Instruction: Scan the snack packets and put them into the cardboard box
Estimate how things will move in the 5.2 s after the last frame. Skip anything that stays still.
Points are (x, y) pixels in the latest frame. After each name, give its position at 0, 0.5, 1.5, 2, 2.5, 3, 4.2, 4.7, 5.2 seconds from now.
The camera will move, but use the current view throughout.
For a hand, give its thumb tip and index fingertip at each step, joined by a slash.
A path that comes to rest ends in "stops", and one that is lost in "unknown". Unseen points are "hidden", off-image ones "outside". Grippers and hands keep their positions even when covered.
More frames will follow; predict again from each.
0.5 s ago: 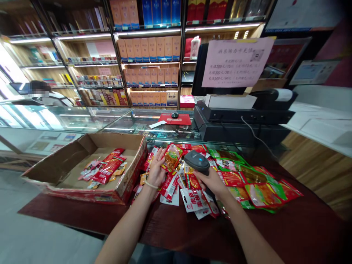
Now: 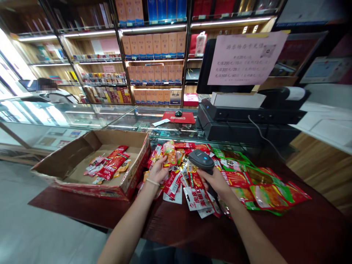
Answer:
black handheld barcode scanner: (201, 160) (195, 165) (192, 158) (198, 154) (222, 153) (218, 155) (201, 164) (190, 159) (208, 154)
red-edged orange snack pouch: (170, 154) (168, 153) (143, 143) (113, 166) stops
long red snack packet: hidden hidden hidden hidden (191, 147) (176, 144) (165, 141) (111, 156) hidden
left hand: (167, 156)/(169, 153) (168, 155)/(166, 153) (139, 144)/(140, 141) (141, 154)/(142, 146) (186, 152)/(190, 145) (178, 150)/(174, 149) (167, 144)/(164, 141) (113, 148)/(111, 144) (156, 151)/(158, 143)
right hand: (196, 169)/(201, 176) (193, 175)/(192, 165) (189, 169)/(193, 171) (193, 164)/(197, 166) (216, 160)/(219, 169) (212, 163)/(215, 168) (199, 173)/(199, 162) (186, 171)/(188, 163) (203, 163)/(206, 160)

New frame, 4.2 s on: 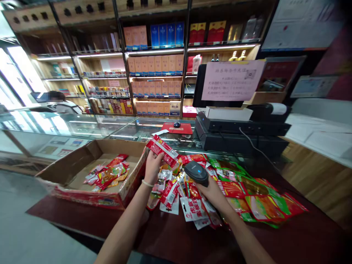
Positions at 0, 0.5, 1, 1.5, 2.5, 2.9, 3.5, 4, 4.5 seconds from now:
black handheld barcode scanner: (196, 172) (186, 168) (203, 163) (224, 162) (205, 173) (207, 173) (208, 168) (183, 164) (195, 164)
long red snack packet: (163, 150) (112, 164) hidden hidden hidden hidden hidden hidden hidden
long red snack packet: hidden hidden hidden (198, 161) (182, 162) (183, 163) (173, 150) (112, 169) (109, 172)
left hand: (165, 153)/(162, 150) (114, 156)/(113, 152) (154, 159)/(156, 152) (194, 166)/(199, 157) (176, 164)/(176, 164) (176, 165)/(177, 165) (165, 155)/(165, 151) (106, 163)/(108, 157) (145, 166)/(149, 160)
right hand: (194, 181)/(195, 171) (182, 179)/(184, 172) (198, 172)/(201, 169) (222, 170)/(220, 169) (202, 182)/(205, 172) (203, 182)/(205, 173) (202, 177)/(206, 173) (178, 174)/(183, 167) (190, 173)/(195, 168)

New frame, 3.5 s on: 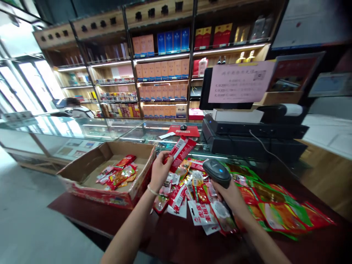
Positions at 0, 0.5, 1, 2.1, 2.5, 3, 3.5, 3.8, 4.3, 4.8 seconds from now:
black handheld barcode scanner: (217, 172) (190, 167) (203, 167) (214, 178) (206, 184) (207, 186) (206, 176) (186, 170) (187, 166) (194, 170)
long red snack packet: (180, 153) (122, 171) (118, 174) stops
small yellow and clear snack packet: hidden hidden hidden (183, 166) (181, 165) (181, 165) (153, 150) hidden hidden hidden
left hand: (172, 157)/(172, 154) (118, 164)/(119, 159) (154, 167)/(157, 162) (182, 166)/(179, 167) (180, 166)/(180, 164) (180, 166)/(180, 164) (151, 152)/(151, 148) (121, 160)/(123, 156) (132, 160)/(136, 156) (172, 187)/(167, 180)
right hand: (211, 180)/(214, 177) (185, 177)/(190, 170) (198, 176)/(203, 171) (211, 187)/(213, 176) (205, 197)/(207, 181) (206, 197)/(206, 183) (202, 187)/(203, 176) (182, 181)/(184, 173) (182, 175)/(187, 176) (190, 179)/(195, 181)

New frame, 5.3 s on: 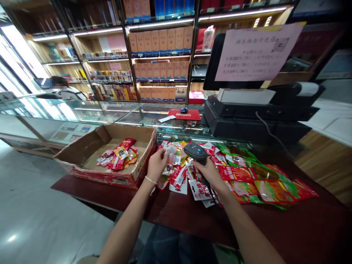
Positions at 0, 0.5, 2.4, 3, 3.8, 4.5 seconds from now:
black handheld barcode scanner: (196, 153) (189, 156) hidden (194, 154) (187, 160) (190, 152)
small pink and clear snack packet: (171, 155) (167, 147) hidden hidden hidden hidden
small yellow and clear snack packet: hidden hidden hidden (171, 152) (169, 152) (166, 142)
left hand: (169, 154)/(169, 154) (169, 149)/(166, 150) (144, 150)/(150, 143) (167, 161)/(173, 153) (168, 154)/(165, 150) (165, 145)/(164, 140)
right hand: (192, 161)/(196, 162) (187, 165)/(190, 155) unknown

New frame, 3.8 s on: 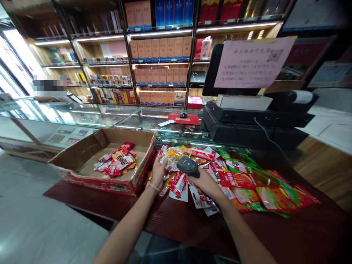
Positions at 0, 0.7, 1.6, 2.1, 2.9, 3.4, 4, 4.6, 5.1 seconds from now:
black handheld barcode scanner: (188, 166) (190, 157) (200, 176) (265, 215) (258, 214) (208, 200) (205, 186) (181, 170) (236, 182)
small yellow and clear snack packet: (169, 157) (167, 147) hidden hidden hidden hidden hidden hidden hidden
small pink and clear snack packet: hidden hidden hidden (217, 202) (206, 187) (179, 173) (164, 164) (122, 167) hidden
left hand: (169, 159)/(165, 156) (166, 151)/(164, 145) (160, 173)/(167, 164) (222, 211)/(225, 199) (206, 192)/(204, 184) (179, 179)/(177, 173) (161, 170)/(162, 161) (124, 166)/(128, 158) (202, 181)/(205, 172)
right hand: (188, 176)/(187, 168) (187, 168)/(188, 162) (195, 189)/(197, 189) (259, 230)/(257, 223) (251, 228)/(247, 216) (208, 214)/(208, 195) (204, 202)/(204, 188) (180, 184)/(181, 174) (236, 197)/(235, 185)

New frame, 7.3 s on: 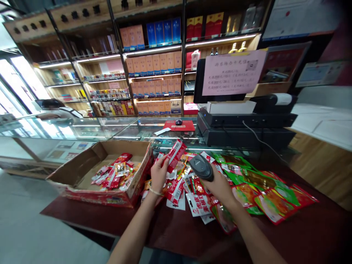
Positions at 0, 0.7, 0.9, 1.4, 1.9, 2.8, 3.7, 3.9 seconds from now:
black handheld barcode scanner: (201, 167) (192, 167) (199, 164) (229, 157) (226, 158) (194, 176) (200, 167) (200, 168)
long red snack packet: (175, 155) (92, 177) stops
small pink and clear snack packet: hidden hidden hidden hidden (199, 169) (173, 158) (164, 150) (129, 146)
left hand: (168, 159)/(169, 155) (119, 160)/(120, 154) (139, 160)/(141, 154) (212, 179)/(212, 171) (204, 173)/(202, 172) (174, 160)/(171, 161) (164, 154)/(164, 149) (127, 150)/(130, 143)
right hand: (199, 176)/(203, 164) (191, 179)/(193, 164) (199, 176)/(201, 162) (226, 166)/(231, 160) (223, 167)/(228, 160) (198, 185)/(197, 173) (200, 177)/(204, 167) (199, 176)/(204, 167)

